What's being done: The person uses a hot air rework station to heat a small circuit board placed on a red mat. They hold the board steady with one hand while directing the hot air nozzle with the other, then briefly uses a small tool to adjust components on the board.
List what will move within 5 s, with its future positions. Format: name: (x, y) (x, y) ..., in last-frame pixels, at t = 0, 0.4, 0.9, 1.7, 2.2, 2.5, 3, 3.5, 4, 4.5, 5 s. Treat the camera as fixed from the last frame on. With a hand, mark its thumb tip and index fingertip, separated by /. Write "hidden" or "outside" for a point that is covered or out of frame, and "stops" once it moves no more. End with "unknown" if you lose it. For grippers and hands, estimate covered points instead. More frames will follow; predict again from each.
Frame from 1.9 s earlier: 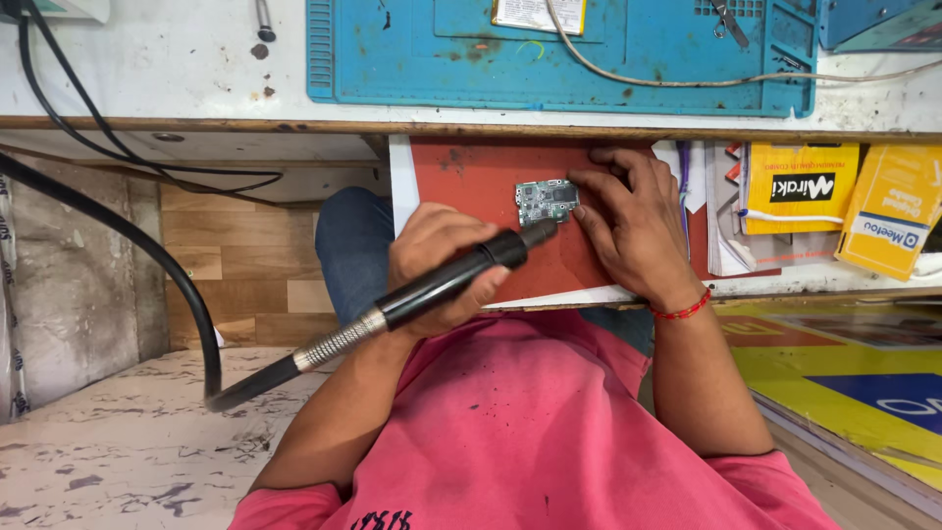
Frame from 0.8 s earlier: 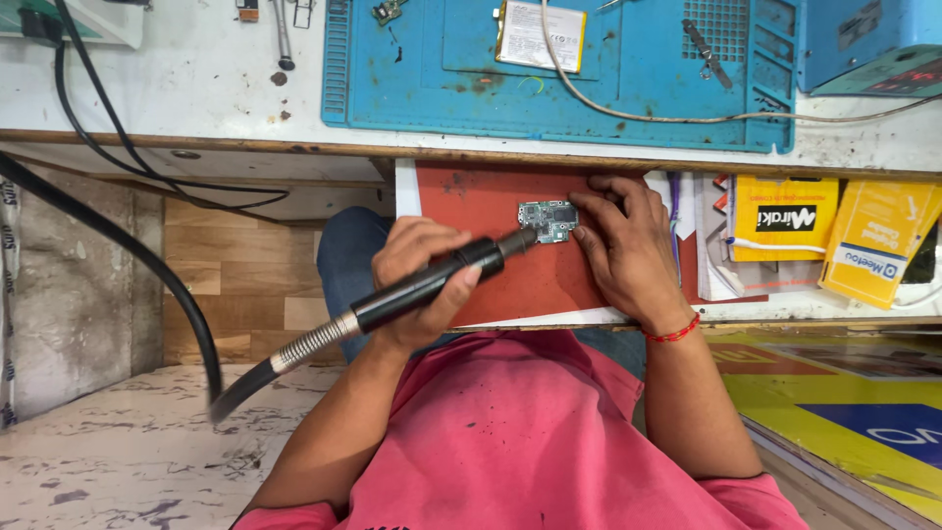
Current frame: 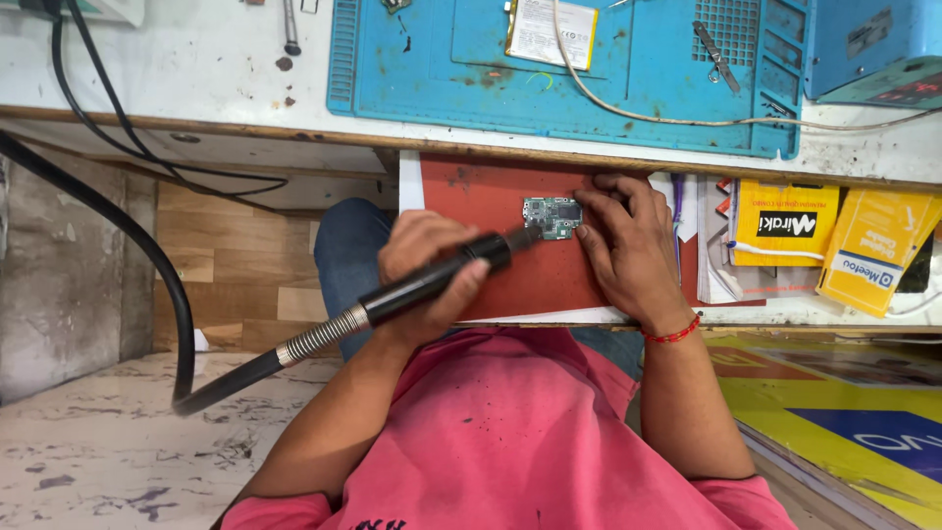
black hot air gun handpiece: (424, 284) (423, 282) (425, 281) (440, 294) (441, 293) (437, 281) (436, 280) (442, 284) (442, 290) (437, 287) (418, 271)
small green circuit board: (552, 218) (552, 219) (550, 222) (543, 225) (542, 230) (542, 236) (541, 232) (543, 219) stops
left hand: (484, 266)/(469, 237) (484, 266)/(471, 235) (488, 267)/(473, 235) (506, 285)/(492, 246) (506, 283)/(491, 242) (501, 268)/(483, 232) (502, 272)/(486, 234) (508, 277)/(493, 236) (505, 278)/(492, 239) (502, 276)/(486, 238) (476, 247)/(457, 217)
right hand: (581, 230)/(582, 195) (581, 232)/(579, 196) (581, 235)/(578, 198) (573, 239)/(577, 202) (573, 241)/(572, 209) (571, 242)/(569, 207) (568, 244)/(563, 204) (569, 238)/(569, 199) (572, 237)/(571, 200) stops

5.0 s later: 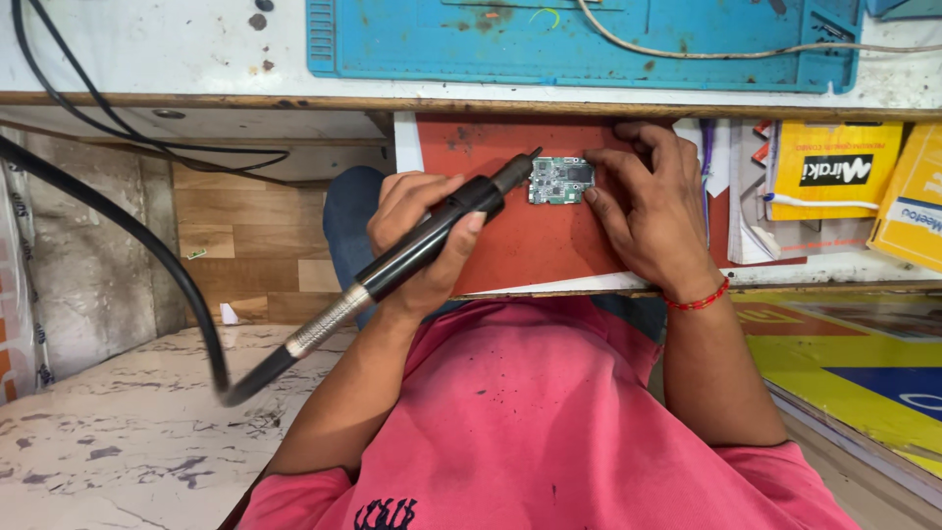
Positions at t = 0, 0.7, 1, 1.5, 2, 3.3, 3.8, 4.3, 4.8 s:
black hot air gun handpiece: (419, 246) (443, 265) (427, 252) (420, 256) (402, 258) (402, 255) (424, 272) (427, 273) (433, 276)
left hand: (479, 217)/(458, 185) (509, 251)/(493, 213) (490, 230)/(473, 195) (489, 241)/(471, 204) (468, 235)/(450, 197) (465, 231)/(449, 195) (491, 266)/(473, 220) (497, 266)/(480, 223) (499, 267)/(481, 221)

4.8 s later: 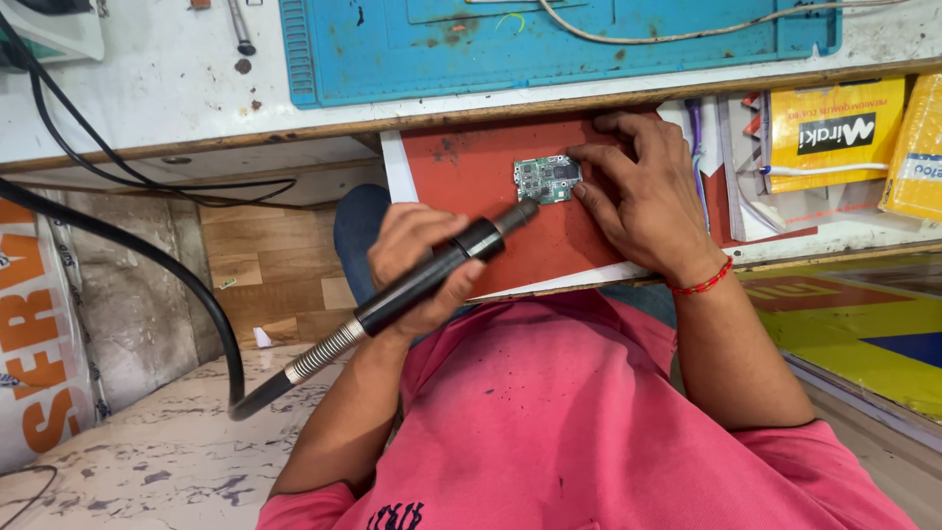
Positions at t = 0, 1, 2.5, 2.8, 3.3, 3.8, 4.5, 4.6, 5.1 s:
black hot air gun handpiece: (419, 281) (423, 264) (434, 275) (431, 275) (429, 265) (427, 271) (425, 270) (421, 267) (432, 278)
small green circuit board: (548, 178) (545, 187) (544, 193) (542, 194) stops
left hand: (483, 266)/(462, 223) (491, 250)/(473, 206) (502, 265)/(487, 225) (500, 261)/(486, 225) (496, 250)/(474, 210) (498, 261)/(476, 214) (490, 252)/(472, 212) (488, 257)/(475, 215) (500, 268)/(485, 228)
right hand: (579, 190)/(574, 151) (576, 194)/(572, 153) (575, 198)/(567, 158) (575, 196)/(567, 159) (574, 199)/(565, 160) stops

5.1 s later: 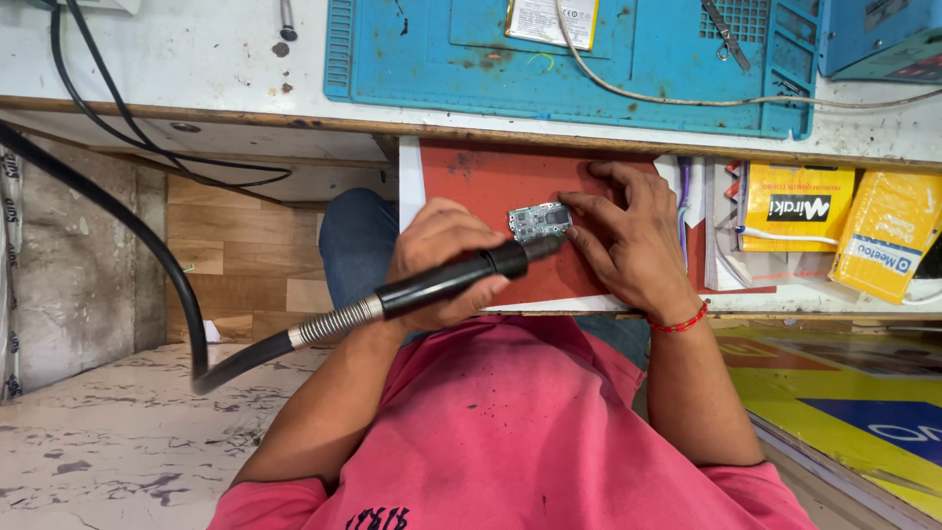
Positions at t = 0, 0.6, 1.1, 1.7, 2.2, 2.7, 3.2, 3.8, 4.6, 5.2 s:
black hot air gun handpiece: (440, 284) (429, 268) (420, 262) (429, 277) (433, 279) (426, 267) (423, 262) (435, 275) (434, 273) (427, 263)
left hand: (507, 284)/(497, 244) (496, 258)/(478, 221) (484, 246)/(467, 214) (498, 274)/(486, 232) (499, 275)/(487, 234) (494, 253)/(479, 221) (488, 247)/(471, 216) (504, 271)/(490, 232) (497, 264)/(482, 227) (497, 263)/(481, 225)

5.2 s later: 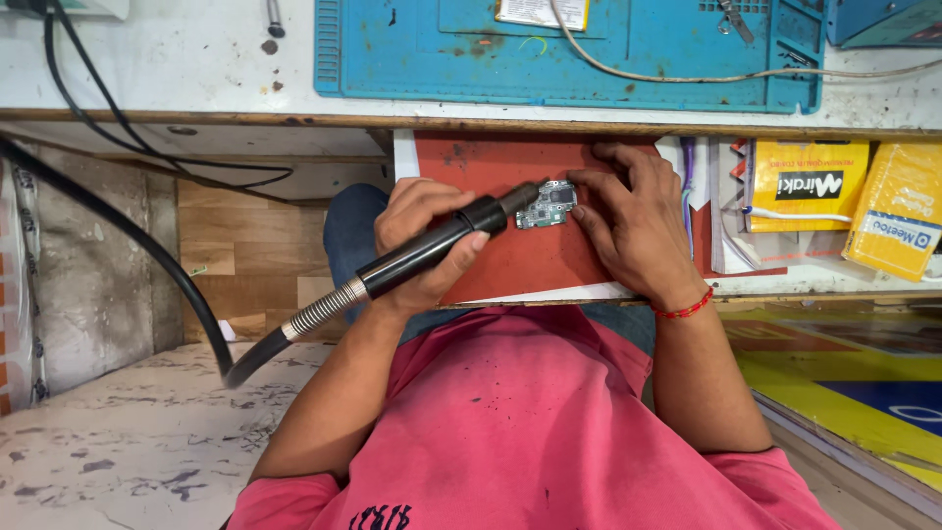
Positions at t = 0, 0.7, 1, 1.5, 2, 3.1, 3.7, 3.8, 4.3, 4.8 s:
black hot air gun handpiece: (421, 253) (420, 252) (425, 267) (435, 275) (438, 276) (423, 257) (433, 265) (428, 254) (425, 264) (414, 253)
left hand: (491, 250)/(474, 212) (487, 241)/(469, 206) (492, 263)/(484, 224) (500, 271)/(487, 229) (504, 279)/(495, 237) (488, 245)/(472, 204) (499, 261)/(484, 218) (493, 247)/(474, 206) (494, 255)/(479, 216) (474, 231)/(459, 203)

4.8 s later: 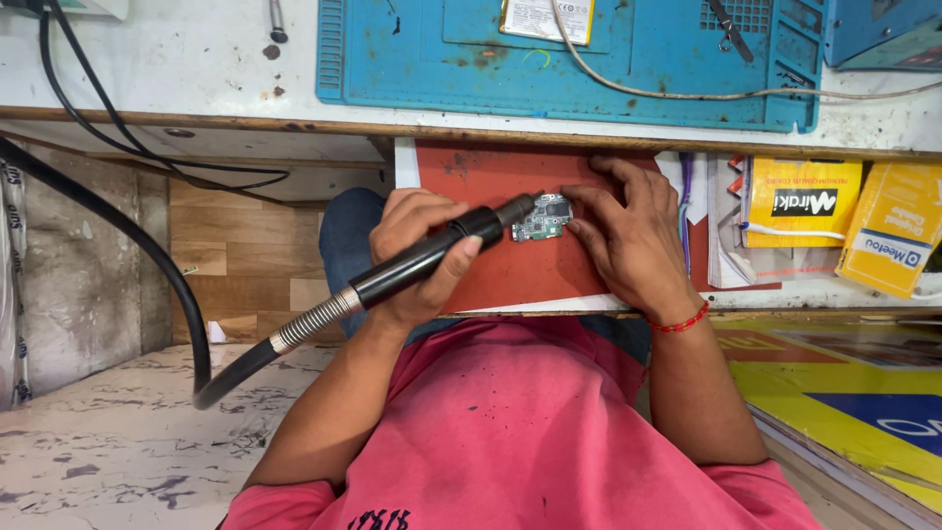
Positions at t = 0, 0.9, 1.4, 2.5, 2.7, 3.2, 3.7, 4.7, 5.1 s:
black hot air gun handpiece: (417, 262) (420, 270) (399, 264) (438, 267) (423, 269) (392, 288) (408, 289) (431, 286) (417, 266)
left hand: (477, 242)/(462, 213) (482, 256)/(467, 223) (458, 235)/(447, 210) (505, 269)/(486, 212) (489, 271)/(485, 235) (453, 263)/(436, 230) (472, 273)/(454, 239) (495, 277)/(481, 233) (483, 247)/(463, 209)

